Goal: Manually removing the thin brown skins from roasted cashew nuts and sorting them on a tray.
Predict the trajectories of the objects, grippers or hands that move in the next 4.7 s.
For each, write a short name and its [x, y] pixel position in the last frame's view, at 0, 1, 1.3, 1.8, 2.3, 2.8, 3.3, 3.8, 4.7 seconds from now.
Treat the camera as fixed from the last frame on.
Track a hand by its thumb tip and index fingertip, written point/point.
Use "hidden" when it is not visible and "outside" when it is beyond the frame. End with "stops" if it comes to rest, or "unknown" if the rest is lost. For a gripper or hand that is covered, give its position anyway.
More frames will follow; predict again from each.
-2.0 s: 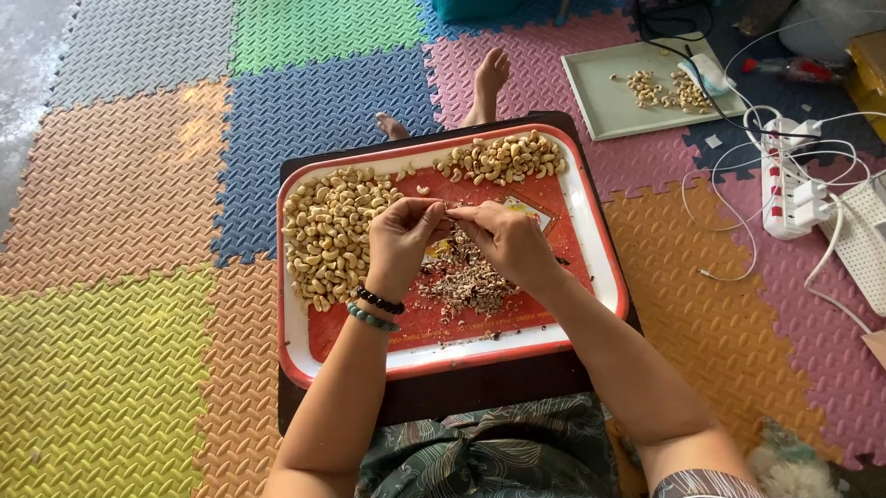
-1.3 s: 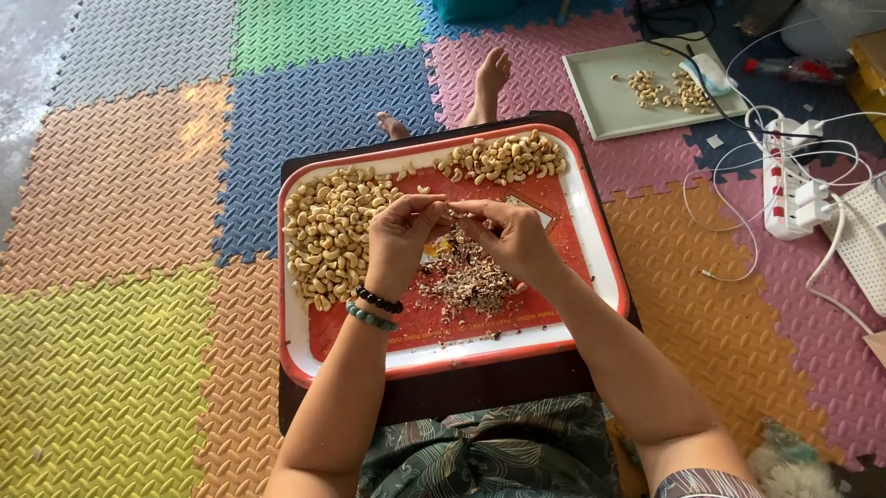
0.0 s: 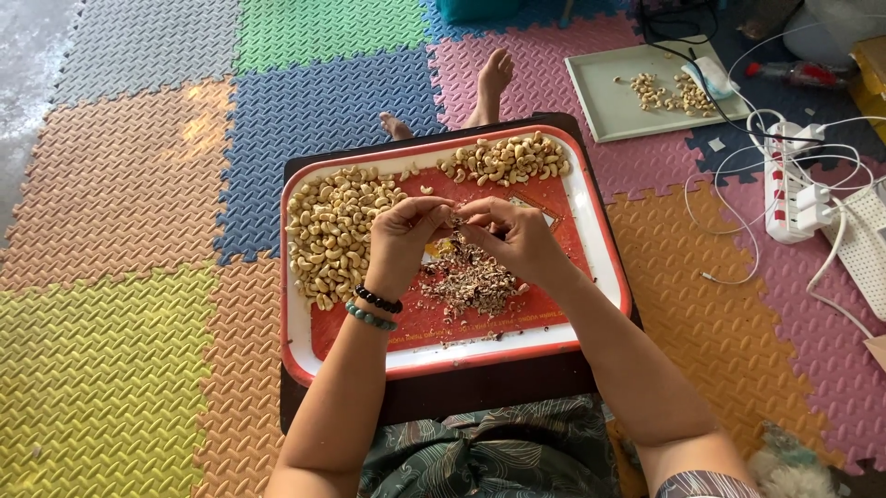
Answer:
right hand: [461, 230]/[457, 215] [460, 234]/[452, 214] [459, 234]/[454, 214] [461, 235]/[454, 214] [463, 234]/[455, 216] [468, 223]/[458, 213] [465, 222]/[454, 215] [474, 215]/[465, 194] [465, 218]/[457, 197]

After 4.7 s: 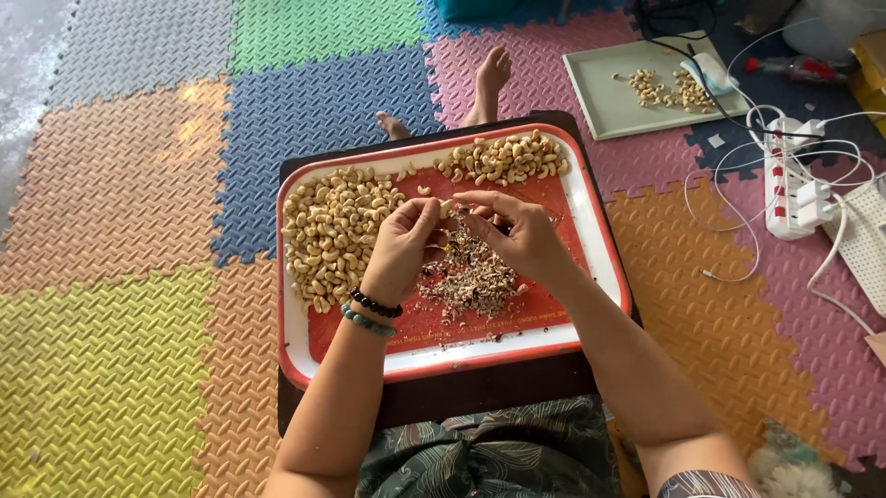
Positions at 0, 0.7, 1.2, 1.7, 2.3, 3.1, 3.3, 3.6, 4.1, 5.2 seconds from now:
small dark peeling knife: [503, 223] [503, 227] [500, 228] [501, 226] [501, 224] [507, 218] [568, 173] [574, 188] [549, 185] [595, 195]
cashew nut: [446, 208] [450, 206] [451, 203] [452, 204] [453, 205] [457, 207] [546, 163] [547, 171] hidden hidden
cashew nut: hidden hidden hidden hidden hidden hidden hidden hidden [458, 214] [436, 210]
left hand: [433, 201]/[446, 208] [452, 215]/[453, 204] [451, 212]/[453, 203] [453, 213]/[453, 204] [454, 214]/[452, 205] [456, 216]/[455, 207] [425, 212]/[417, 209] [431, 216]/[412, 206] [456, 227]/[457, 208] [441, 216]/[439, 205]
right hand: [463, 220]/[455, 199] [461, 220]/[455, 202] [457, 215]/[451, 200] [461, 213]/[454, 201] [463, 210]/[456, 200] [474, 215]/[466, 204] [548, 164]/[562, 125] [550, 184]/[553, 129] [520, 182]/[529, 136] [558, 180]/[568, 135]

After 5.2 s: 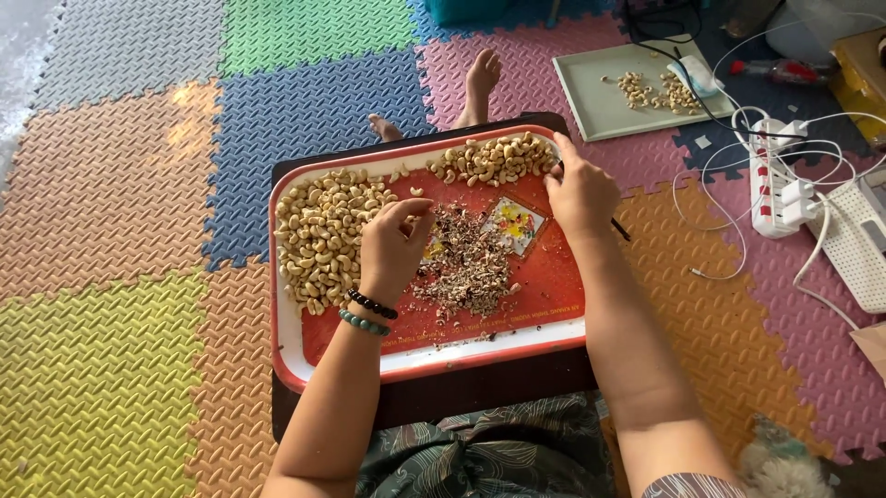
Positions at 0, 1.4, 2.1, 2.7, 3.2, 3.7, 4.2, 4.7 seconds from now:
small dark peeling knife: [584, 194] [493, 224] [490, 227] [492, 227] [496, 232] [497, 232] [505, 232] [495, 234]
cashew nut: [428, 210] [440, 203] [443, 207] [447, 204] [440, 204] stops
right hand: [548, 179]/[557, 135] [451, 215]/[444, 193] [451, 216]/[444, 202] [455, 209]/[447, 202] [450, 223]/[443, 198] [449, 223]/[444, 201] [454, 214]/[444, 204] [450, 222]/[442, 204]

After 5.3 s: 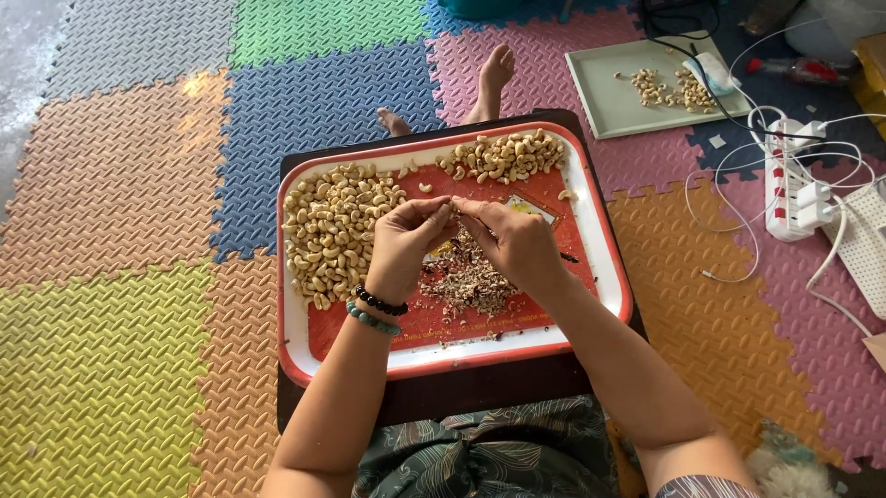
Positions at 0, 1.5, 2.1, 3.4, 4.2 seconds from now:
small dark peeling knife: [515, 234] [503, 228] [516, 232] [507, 222] [607, 213]
left hand: [446, 209]/[448, 199] [446, 207]/[448, 195] [445, 210]/[447, 206] [445, 204]/[448, 194] [427, 242]/[428, 224]
right hand: [459, 216]/[452, 205] [461, 216]/[456, 198] [470, 214]/[458, 202] [467, 206]/[458, 192] [566, 200]/[560, 166]

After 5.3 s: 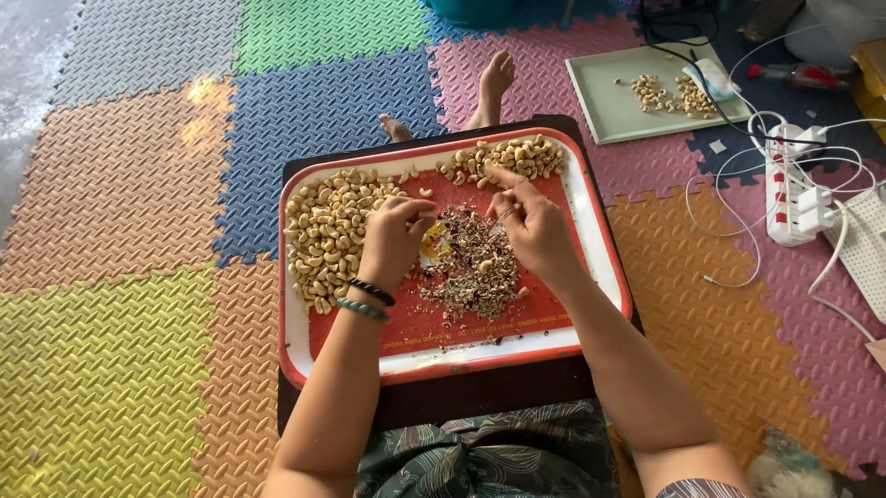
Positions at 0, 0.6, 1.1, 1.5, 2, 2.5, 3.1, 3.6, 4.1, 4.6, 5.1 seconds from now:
small dark peeling knife: [521, 212] [503, 230] [502, 230] [501, 230] [527, 250] [506, 222] [504, 230] stops
cashew nut: [432, 214] [452, 216] [454, 216] [454, 216] [433, 218] hidden hidden hidden hidden hidden hidden
cashew nut: [486, 264] [486, 264] [486, 264] [486, 264] [482, 266] [473, 228] [462, 205] [463, 208] stops
left hand: [431, 220]/[434, 207] [463, 226]/[445, 218] [465, 227]/[445, 219] [465, 226]/[447, 220] [436, 226]/[432, 216] [470, 232]/[473, 231] [452, 216]/[454, 202] [459, 219]/[459, 207] [457, 216]/[453, 209] [461, 220]/[456, 220] [454, 218]/[450, 223]
right hand: [497, 201]/[486, 177] [469, 225]/[461, 205] [471, 226]/[461, 208] [470, 222]/[461, 205] [486, 268]/[463, 236] [478, 237]/[467, 185] [470, 226]/[462, 200] [472, 211]/[461, 199] [465, 217]/[457, 198] [472, 212]/[464, 205] [474, 222]/[461, 207]

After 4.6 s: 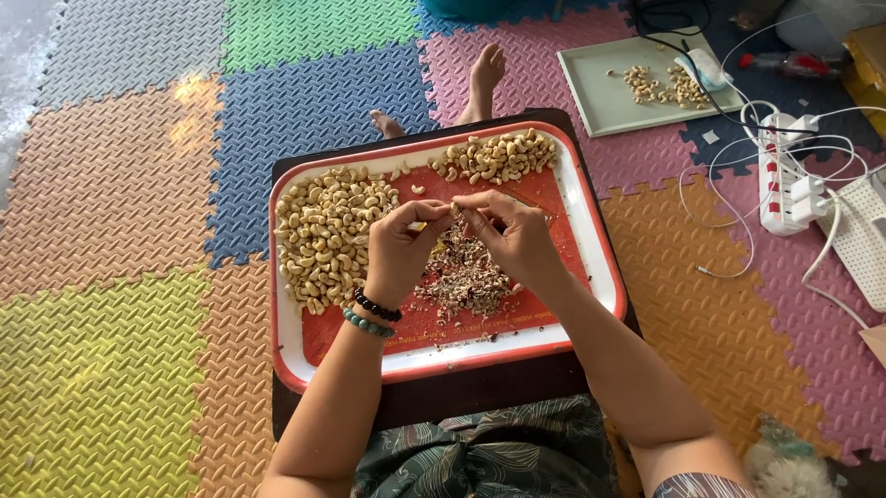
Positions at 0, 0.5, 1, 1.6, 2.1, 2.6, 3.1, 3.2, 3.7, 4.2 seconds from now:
small dark peeling knife: [498, 224] [496, 224] [497, 223] [497, 224] [498, 226] [496, 226] [496, 224] [496, 226] [573, 163] [591, 171]
cashew nut: [454, 209] [451, 210] [452, 210] [445, 203] [449, 206] [448, 207] [438, 205] [441, 207] [542, 159] hidden
left hand: [452, 216]/[447, 216] [445, 214]/[441, 219] [445, 214]/[441, 221] [443, 214]/[435, 211] [451, 218]/[441, 212] [451, 219]/[443, 214] [448, 214]/[438, 194] [450, 215]/[441, 196] [400, 214]/[398, 193] [423, 215]/[420, 196]
right hand: [463, 208]/[454, 201] [465, 218]/[452, 203] [463, 217]/[452, 203] [463, 214]/[455, 197] [462, 212]/[452, 197] [461, 213]/[451, 199] [461, 217]/[453, 197] [457, 219]/[449, 200] [549, 162]/[556, 124] [561, 168]/[555, 121]

